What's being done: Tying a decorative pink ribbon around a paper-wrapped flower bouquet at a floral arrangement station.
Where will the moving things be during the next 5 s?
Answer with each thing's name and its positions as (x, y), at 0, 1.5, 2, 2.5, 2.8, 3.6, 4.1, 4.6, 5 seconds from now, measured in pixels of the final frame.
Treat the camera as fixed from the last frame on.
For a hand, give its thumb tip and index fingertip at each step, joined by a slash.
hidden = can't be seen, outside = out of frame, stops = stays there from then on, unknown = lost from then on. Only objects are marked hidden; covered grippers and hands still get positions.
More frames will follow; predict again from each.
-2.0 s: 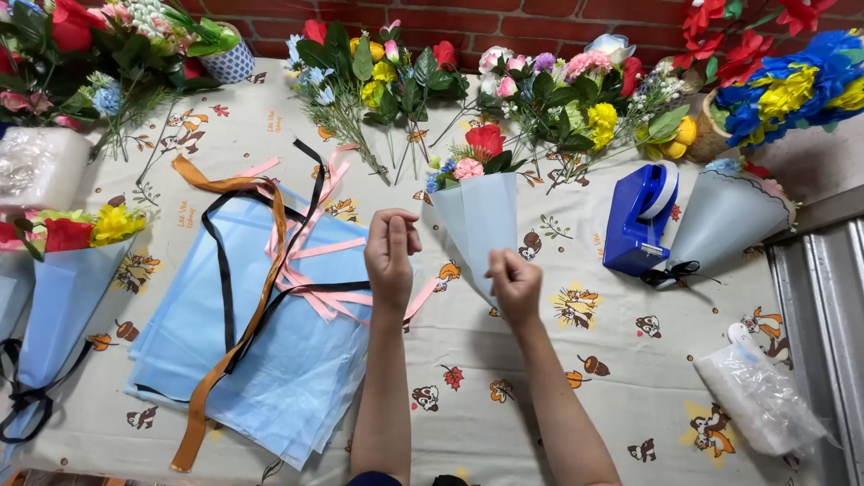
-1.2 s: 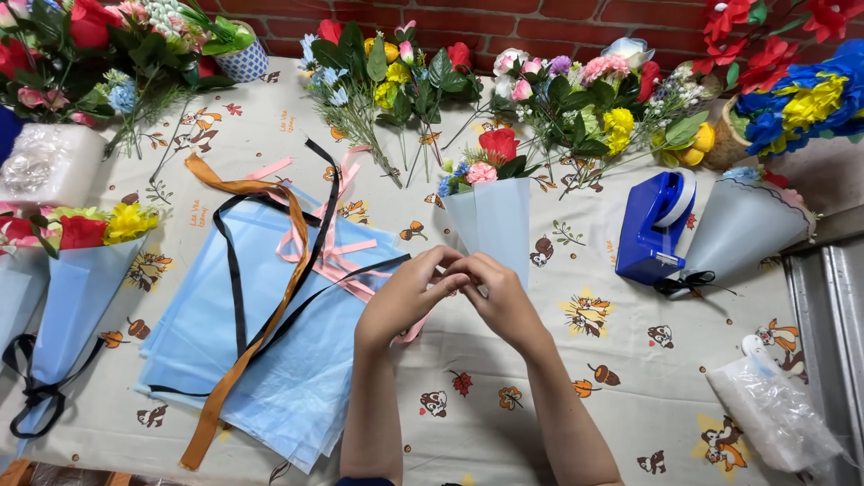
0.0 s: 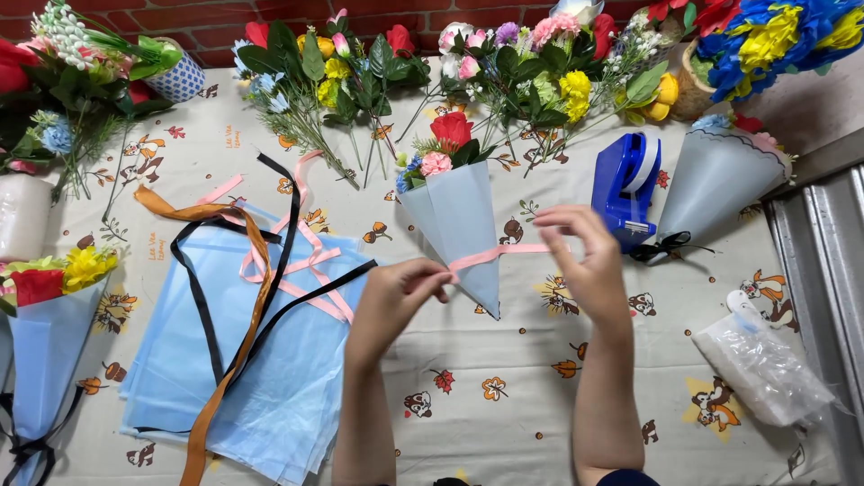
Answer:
pink satin ribbon: (473, 259) (480, 272) (478, 257) (469, 252) (475, 268) (471, 273) (480, 274) stops
left hand: (448, 278)/(452, 278) (478, 275)/(483, 279) (454, 254)/(459, 260) (449, 259)/(448, 257) (471, 272)/(476, 268) (464, 275)/(467, 274) (471, 273)/(474, 277) (477, 280)/(477, 288) (470, 272)/(473, 283)
right hand: (542, 227)/(534, 224) (490, 270)/(494, 269) (505, 261)/(512, 257) (512, 257)/(513, 240) (480, 264)/(468, 256) (478, 268)/(468, 258) (490, 269)/(481, 252) (497, 273)/(489, 251) (503, 271)/(493, 250)

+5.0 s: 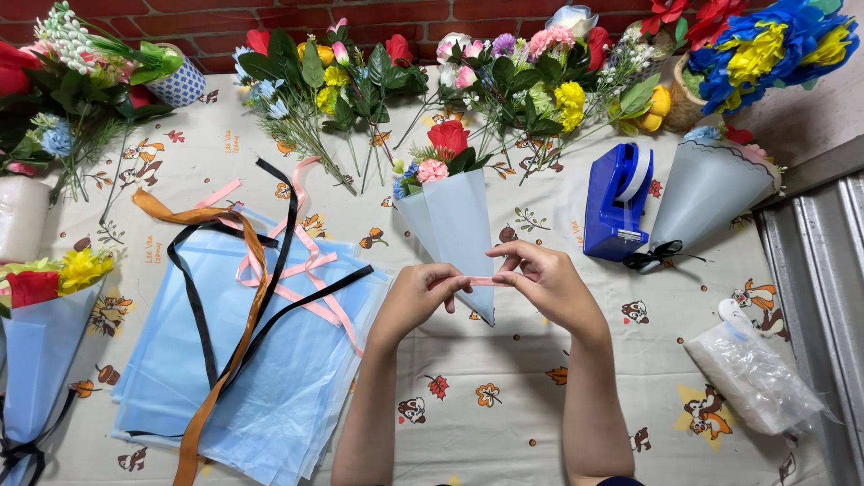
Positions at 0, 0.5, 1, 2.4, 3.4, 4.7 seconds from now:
pink satin ribbon: (481, 281) (480, 280) (479, 280) (472, 349) (457, 282) (461, 285)
pale blue wrapped bouquet with red and pink flowers: (447, 215) (447, 215) (447, 215) (449, 209) (443, 196) (445, 203)
left hand: (467, 277)/(470, 288) (464, 276)/(467, 287) (459, 277)/(463, 286) (474, 340)/(470, 340) (449, 277)/(466, 278) (450, 286)/(451, 289)
right hand: (500, 277)/(490, 256) (500, 277)/(490, 256) (503, 276)/(495, 253) (484, 311)/(505, 314) (491, 296)/(497, 286) (521, 273)/(526, 264)

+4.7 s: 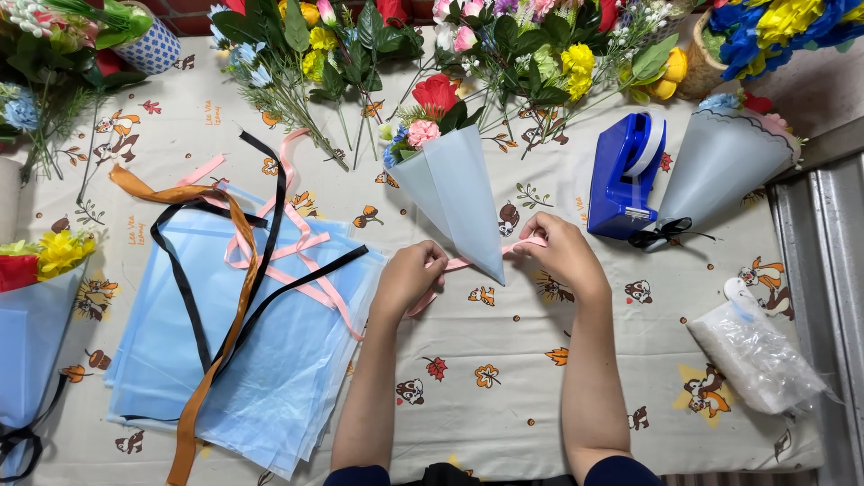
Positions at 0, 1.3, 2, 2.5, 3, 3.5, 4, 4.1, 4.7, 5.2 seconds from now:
pink satin ribbon: (458, 263) (443, 260) (446, 252) (471, 237) (468, 234) (457, 235) stops
left hand: (446, 266)/(447, 267) (440, 253)/(463, 250) (448, 240)/(457, 243) (463, 239)/(472, 239) (485, 253)/(483, 238) (450, 223)/(457, 224) (440, 219)/(449, 219) (442, 220)/(451, 221) (457, 235)/(460, 233) (442, 224)/(451, 228)
right hand: (520, 251)/(525, 242) (503, 248)/(486, 238) (510, 237)/(499, 234) (482, 240)/(468, 238) (478, 237)/(469, 219) (467, 252)/(462, 248) (470, 249)/(457, 245) (466, 248)/(458, 240) (465, 240)/(464, 238) (466, 255)/(462, 235)

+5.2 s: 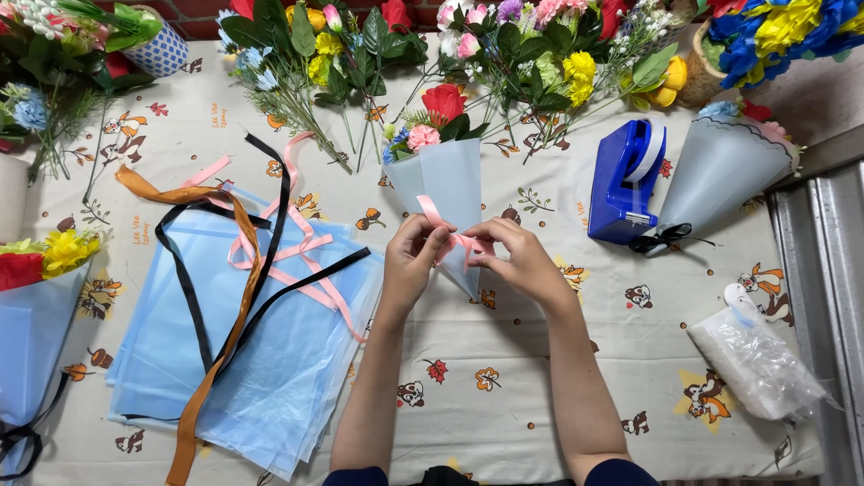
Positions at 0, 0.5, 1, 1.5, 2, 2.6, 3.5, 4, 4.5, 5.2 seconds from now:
pink satin ribbon: (459, 243) (470, 232) (487, 246) (485, 250) (484, 250) (485, 246) (482, 248) (481, 250) (482, 251) (466, 242)
left hand: (445, 226)/(454, 231) (464, 261)/(453, 232) (433, 245)/(439, 243) (414, 227)/(426, 224) (410, 267)/(400, 248) (384, 228)/(388, 229) (378, 265)/(376, 247) (419, 239)/(424, 226) (442, 241)/(450, 229) (448, 238)/(452, 232)
right hand: (469, 258)/(465, 237) (504, 220)/(499, 207) (550, 195)/(533, 198) (540, 208)/(509, 217) (506, 227)/(509, 217) (561, 204)/(552, 206) (549, 207)/(541, 209) (522, 222)/(515, 225) (502, 231)/(492, 232) (477, 249)/(469, 250)

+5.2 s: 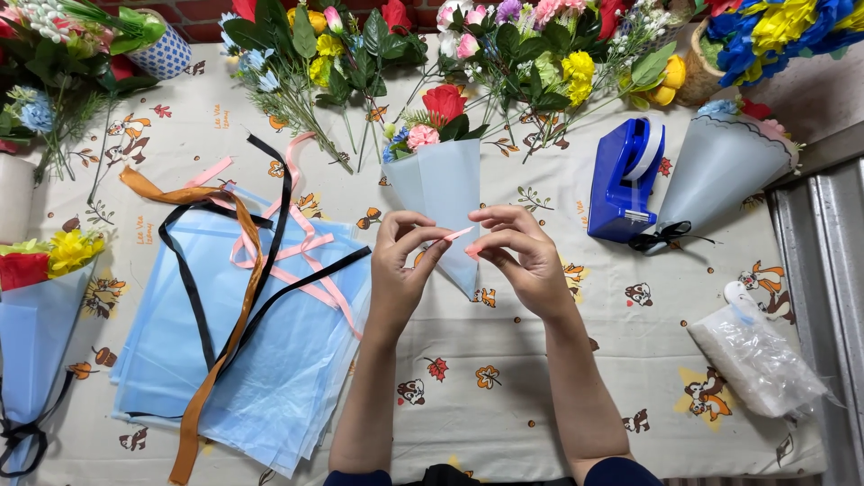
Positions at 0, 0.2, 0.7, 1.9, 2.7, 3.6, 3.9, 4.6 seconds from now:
pink satin ribbon: (466, 242) (469, 242) (473, 243) (454, 248) (457, 241) (453, 248) (445, 243) (445, 255)
left hand: (447, 238)/(451, 232) (459, 245)/(462, 239) (483, 257)/(477, 245) (459, 234)/(464, 233) (463, 240)/(469, 236) (434, 248)/(438, 258) (424, 240)/(430, 249) (402, 261)/(402, 276)
right hand: (477, 249)/(468, 250) (473, 252)/(464, 250) (477, 244)/(476, 241) (473, 239)/(471, 222) (474, 238)/(458, 234) (470, 234)/(467, 208) (483, 221)/(476, 205) (511, 209)/(501, 200)

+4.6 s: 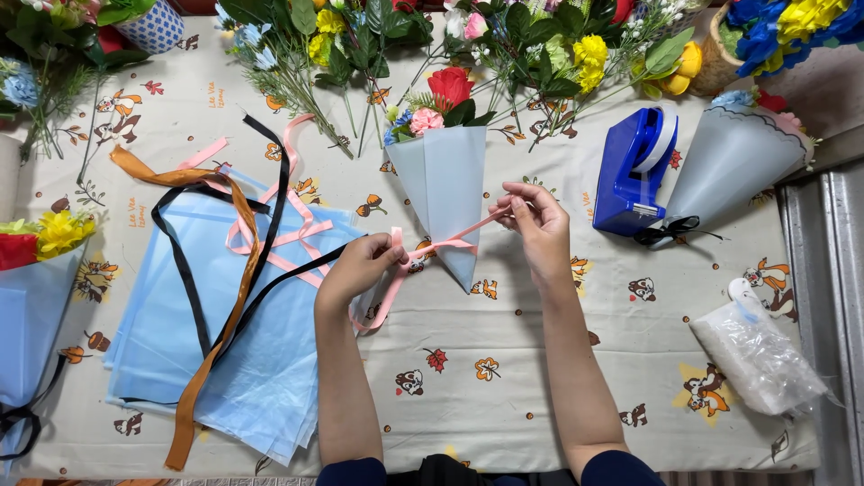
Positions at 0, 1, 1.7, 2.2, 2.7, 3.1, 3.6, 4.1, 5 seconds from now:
pink satin ribbon: (447, 243) (459, 251) (475, 248) (475, 247) (474, 246) (481, 248) (484, 244) (490, 240) (498, 246)
pale blue wrapped bouquet with red and pink flowers: (443, 174) (446, 174) (449, 172) (447, 169) (447, 169) (450, 167) (451, 163) stops
left hand: (402, 249)/(402, 264) (408, 273)/(403, 286) (416, 235)/(411, 257) (449, 262)/(437, 253) (463, 256)/(453, 276) (471, 263)/(467, 283) (473, 260)/(468, 282) (477, 265)/(472, 287) (468, 271)/(466, 288)
right hand: (516, 198)/(507, 187) (533, 192)/(531, 180) (538, 208)/(529, 197) (501, 219)/(498, 213) (483, 239)/(484, 237) (489, 235)/(488, 235) (494, 226)/(497, 228) (499, 214)/(502, 219) (507, 233)/(513, 221)

